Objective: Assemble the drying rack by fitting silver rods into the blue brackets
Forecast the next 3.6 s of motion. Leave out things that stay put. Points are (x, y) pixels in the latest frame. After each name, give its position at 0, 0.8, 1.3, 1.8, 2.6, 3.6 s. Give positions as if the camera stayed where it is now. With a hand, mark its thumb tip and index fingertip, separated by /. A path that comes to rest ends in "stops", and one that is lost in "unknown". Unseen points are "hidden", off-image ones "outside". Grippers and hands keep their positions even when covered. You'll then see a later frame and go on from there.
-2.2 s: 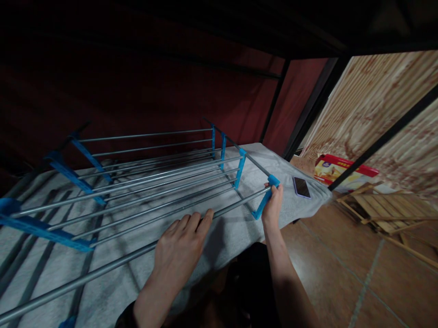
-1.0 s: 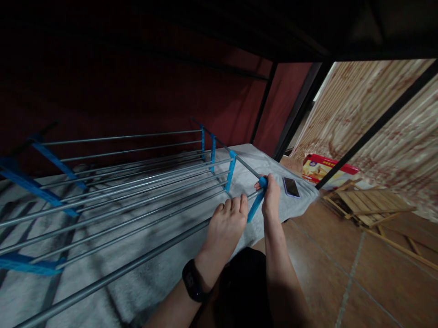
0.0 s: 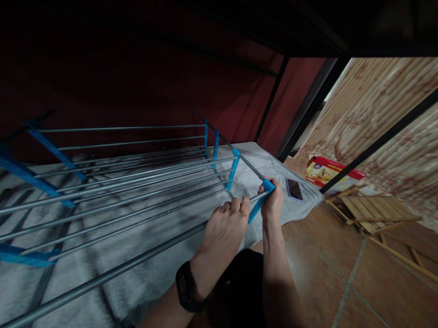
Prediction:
drying rack frame with blue brackets: (152, 179) (155, 179) (155, 179) (155, 179) (155, 179) (143, 189)
silver rod: (174, 241) (177, 239) (176, 239) (173, 239) (175, 238) (154, 253)
left hand: (238, 213)/(246, 202) (238, 212)/(244, 202) (236, 212)/(240, 209) (235, 213)/(237, 210) (236, 212)/(237, 212) (228, 221)/(226, 222)

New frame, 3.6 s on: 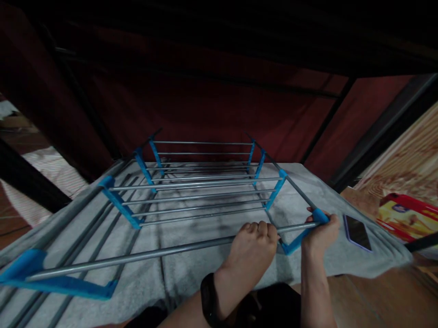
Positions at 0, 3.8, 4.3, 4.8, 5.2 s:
drying rack frame with blue brackets: (202, 190) (208, 192) (208, 191) (204, 198) (204, 198)
left hand: (272, 238)/(270, 238) (84, 272)/(83, 278) (86, 275)/(85, 277) (68, 304)/(71, 284) (93, 308)/(100, 288)
right hand: (333, 217)/(311, 211) (327, 223)/(312, 213) (333, 223)/(314, 214) (302, 264)/(300, 250) (251, 260)/(252, 245)

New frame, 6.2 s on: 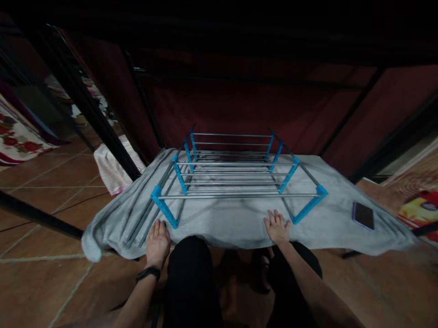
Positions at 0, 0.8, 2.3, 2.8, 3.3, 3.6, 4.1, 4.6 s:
silver rod: (145, 208) (145, 208) (151, 206) (152, 205) (144, 209) (223, 234) (242, 240) (244, 243)
left hand: (167, 231)/(163, 223) (168, 230)/(163, 222) (151, 233)/(152, 227) (141, 238)/(144, 237) (135, 297)/(142, 289) (177, 308)/(181, 294) (187, 296)/(186, 285) (184, 288)/(185, 279)
right hand: (267, 220)/(270, 212) (317, 228)/(319, 220) (269, 227)/(263, 222) (266, 232)/(259, 228) (248, 242)/(242, 236) (268, 213)/(249, 203) (289, 209)/(278, 215) (296, 216)/(287, 226)

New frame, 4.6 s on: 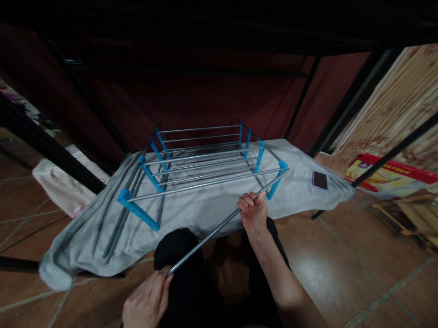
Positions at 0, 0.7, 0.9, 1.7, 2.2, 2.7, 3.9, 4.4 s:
silver rod: (222, 225) (220, 230) (220, 232) (221, 235) (206, 217) (211, 208) (219, 200) (216, 198)
left hand: (170, 280)/(170, 272) (165, 277)/(164, 269) (166, 276)/(165, 269) (169, 271)/(170, 261) (165, 249)/(162, 245) (174, 234)/(172, 228) (205, 211)/(211, 200) (208, 209)/(213, 197)
right hand: (263, 191)/(255, 200) (274, 197)/(263, 202) (277, 200)/(263, 206) (279, 204)/(265, 212) (253, 190)/(254, 193) (255, 186)/(254, 186) (254, 198)/(253, 197) (243, 201)/(240, 198)

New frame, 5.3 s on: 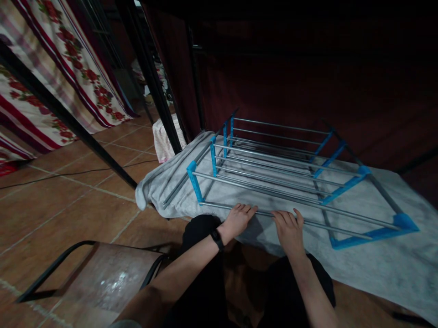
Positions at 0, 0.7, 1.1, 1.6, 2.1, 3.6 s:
left hand: (248, 218)/(258, 209) (246, 215)/(253, 213) (244, 215)/(249, 213) (245, 214)/(250, 213) (245, 213)/(251, 211) (184, 174)/(200, 181)

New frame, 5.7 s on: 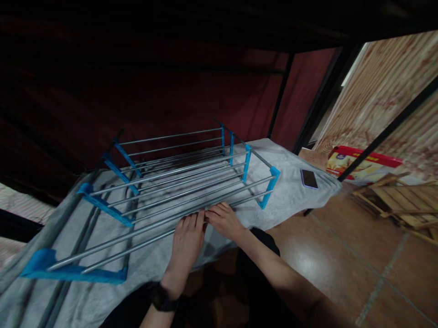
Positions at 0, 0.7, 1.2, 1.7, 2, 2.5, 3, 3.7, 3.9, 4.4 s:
silver rod: (202, 220) (195, 216) (196, 217) (196, 216) (196, 217) (192, 219) (191, 217) (198, 219) (197, 223) (200, 223)
left hand: (201, 227)/(204, 214) (201, 220)/(201, 211) (194, 220)/(200, 211) (198, 220)/(201, 212) (200, 220)/(204, 211) (200, 219)/(203, 211) (202, 218)/(205, 210) (220, 212)/(222, 204) (223, 211)/(223, 203) (230, 212)/(231, 204)
right hand: (206, 219)/(202, 217) (271, 181)/(268, 181) (273, 180)/(273, 182) (270, 180)/(269, 182) (270, 182)/(269, 176) (273, 199)/(275, 193) (265, 192)/(265, 190) (265, 194)/(265, 189) (266, 196)/(267, 188) (268, 199)/(266, 190)

